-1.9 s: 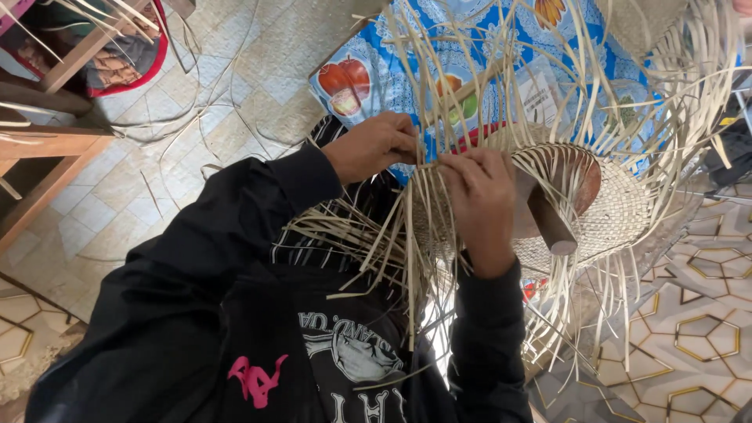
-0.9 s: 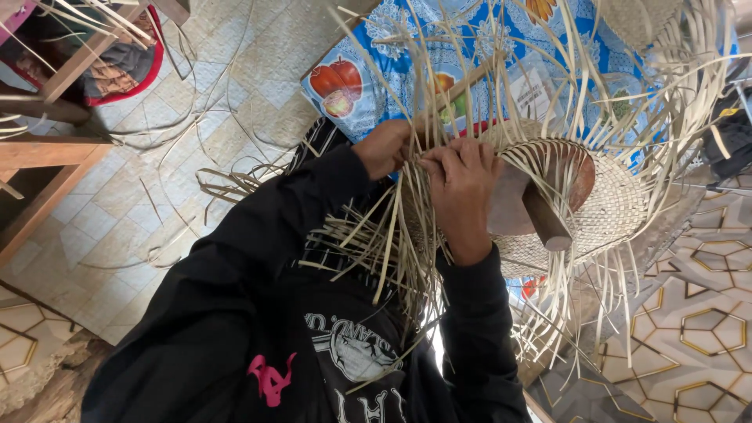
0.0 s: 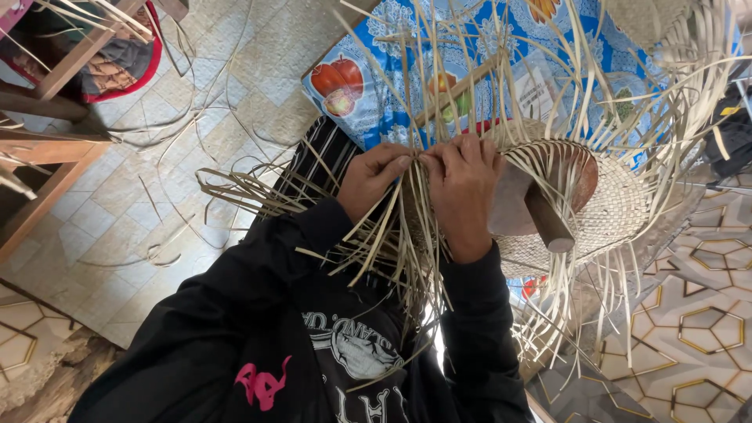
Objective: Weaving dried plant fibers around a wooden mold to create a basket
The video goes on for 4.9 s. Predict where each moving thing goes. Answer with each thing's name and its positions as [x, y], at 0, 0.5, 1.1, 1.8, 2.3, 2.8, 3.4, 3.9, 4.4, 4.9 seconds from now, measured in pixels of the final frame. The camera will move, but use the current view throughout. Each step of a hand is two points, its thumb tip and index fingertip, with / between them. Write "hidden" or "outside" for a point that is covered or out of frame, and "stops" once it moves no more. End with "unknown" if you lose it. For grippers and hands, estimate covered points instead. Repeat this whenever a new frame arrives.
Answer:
left hand: [404, 154]/[416, 151] [407, 156]/[413, 151] [408, 154]/[408, 169] [406, 152]/[406, 175] [406, 154]/[409, 175] [404, 159]/[412, 168] [409, 152]/[417, 151] [420, 163]/[417, 170] [428, 145]/[416, 171] [435, 144]/[420, 173]
right hand: [417, 151]/[432, 158] [420, 147]/[435, 158] [500, 217]/[501, 201] [509, 172]/[541, 161] [425, 159]/[432, 159] [418, 163]/[407, 163] [419, 161]/[435, 150] [431, 147]/[411, 152] [430, 167]/[424, 170] [440, 144]/[448, 149]

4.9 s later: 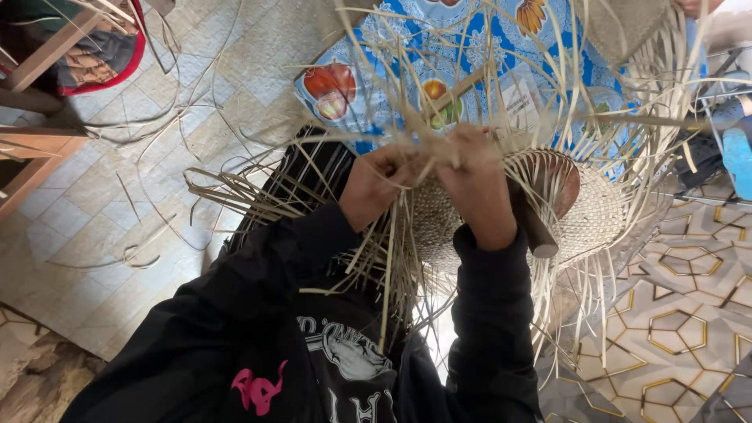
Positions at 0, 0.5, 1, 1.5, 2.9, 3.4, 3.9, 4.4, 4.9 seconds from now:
left hand: [428, 154]/[413, 182] [427, 151]/[416, 172] [430, 164]/[432, 166] [436, 155]/[430, 171] [425, 151]/[442, 154] [434, 170]/[437, 162] [448, 151]/[439, 165] [444, 150]/[431, 172] [449, 149]/[431, 169]
right hand: [431, 152]/[439, 157] [430, 179]/[428, 170] [428, 142]/[438, 142] [426, 189]/[426, 181] [437, 162]/[441, 157] [443, 172]/[441, 157] [434, 135]/[438, 137] [441, 193]/[432, 179] [443, 130]/[456, 118]

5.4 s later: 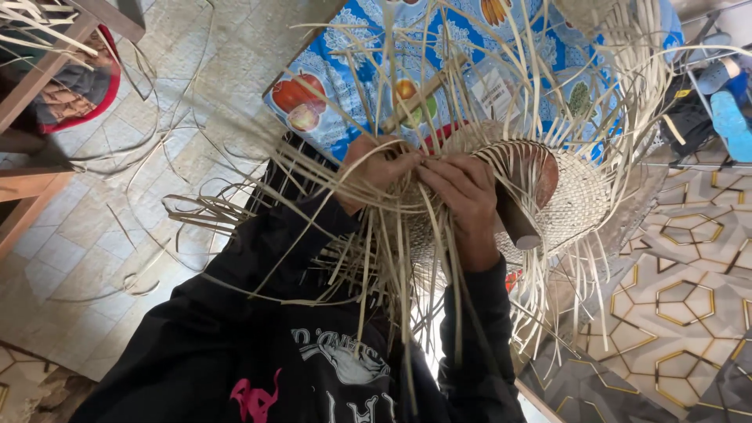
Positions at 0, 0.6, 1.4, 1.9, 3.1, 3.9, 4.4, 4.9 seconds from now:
left hand: [422, 150]/[413, 160] [412, 158]/[415, 149] [430, 151]/[428, 143] [430, 148]/[430, 147] [424, 149]/[427, 149] [437, 140]/[424, 156] [439, 148]/[445, 142] [431, 146]/[427, 150]
right hand: [424, 170]/[420, 165] [422, 122]/[428, 120] [427, 181]/[429, 167] [445, 168]/[437, 157] [441, 171]/[436, 168] [452, 127]/[452, 142] [444, 157]/[438, 153] [442, 150]/[464, 153]

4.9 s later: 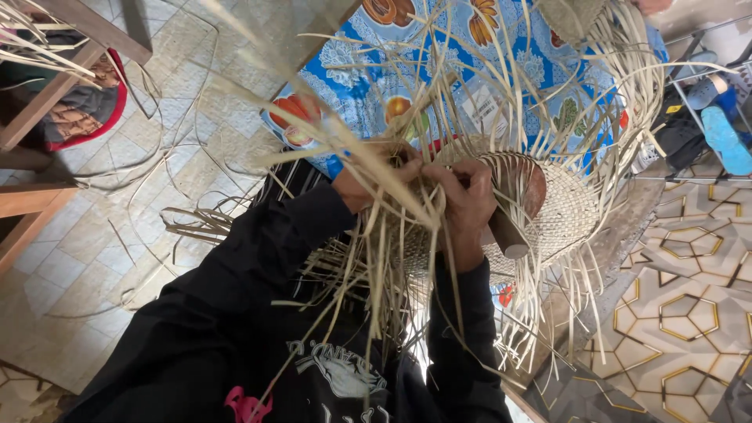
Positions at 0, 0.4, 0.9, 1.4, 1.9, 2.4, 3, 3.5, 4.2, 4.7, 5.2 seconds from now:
left hand: [421, 162]/[418, 166] [419, 176]/[416, 178] [422, 166]/[419, 167] [433, 150]/[426, 158] [381, 166]/[374, 171] [428, 162]/[426, 157] [398, 133]/[414, 131] [409, 137]/[426, 141] [445, 156]/[437, 148] [448, 158]/[427, 166] [434, 146]/[412, 165]
right hand: [430, 165]/[451, 168] [437, 142]/[448, 157] [434, 187]/[423, 181] [426, 141]/[441, 139] [426, 154]/[428, 156] [426, 187]/[430, 175] [437, 153]/[446, 154] [440, 169]/[439, 162] [442, 183]/[442, 185] [455, 176]/[455, 180] [467, 137]/[476, 145]

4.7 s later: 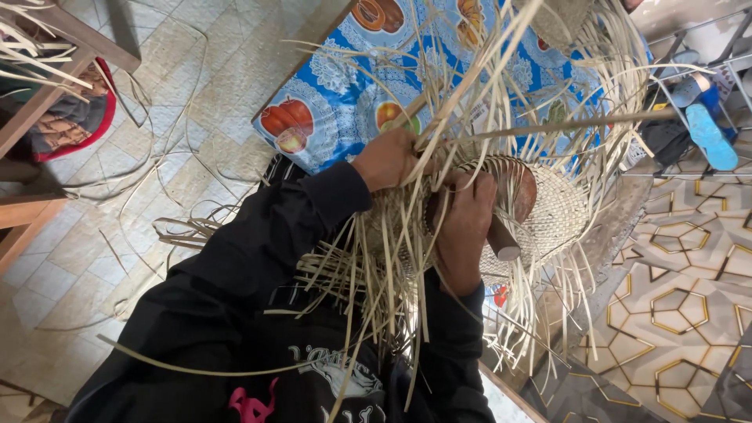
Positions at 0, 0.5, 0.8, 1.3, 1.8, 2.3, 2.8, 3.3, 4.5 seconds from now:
left hand: [440, 161]/[419, 170] [425, 149]/[405, 169] [435, 152]/[415, 171] [444, 160]/[436, 155] [450, 170]/[424, 169] [446, 163]/[418, 167] [430, 148]/[423, 157] [429, 145]/[426, 160] [443, 163]/[422, 164]
right hand: [447, 179]/[447, 183] [457, 140]/[466, 148] [452, 158]/[459, 166] [455, 161]/[461, 168] [435, 188]/[437, 189] [457, 147]/[462, 152] [475, 137]/[474, 149] [462, 131]/[463, 130] [464, 194]/[471, 192]

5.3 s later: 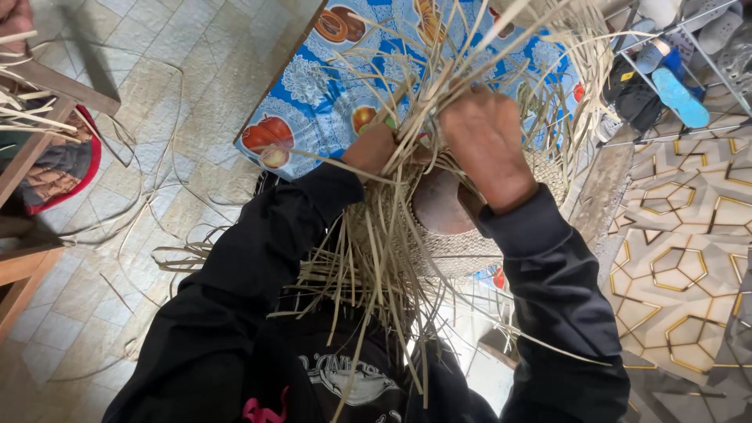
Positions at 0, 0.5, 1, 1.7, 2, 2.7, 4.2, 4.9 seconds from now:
left hand: [405, 147]/[395, 156] [400, 150]/[386, 158] [395, 144]/[388, 159] [411, 115]/[388, 148] [390, 106]/[385, 131] [357, 151]/[371, 180] [394, 195]/[389, 180] [432, 177]/[394, 156]

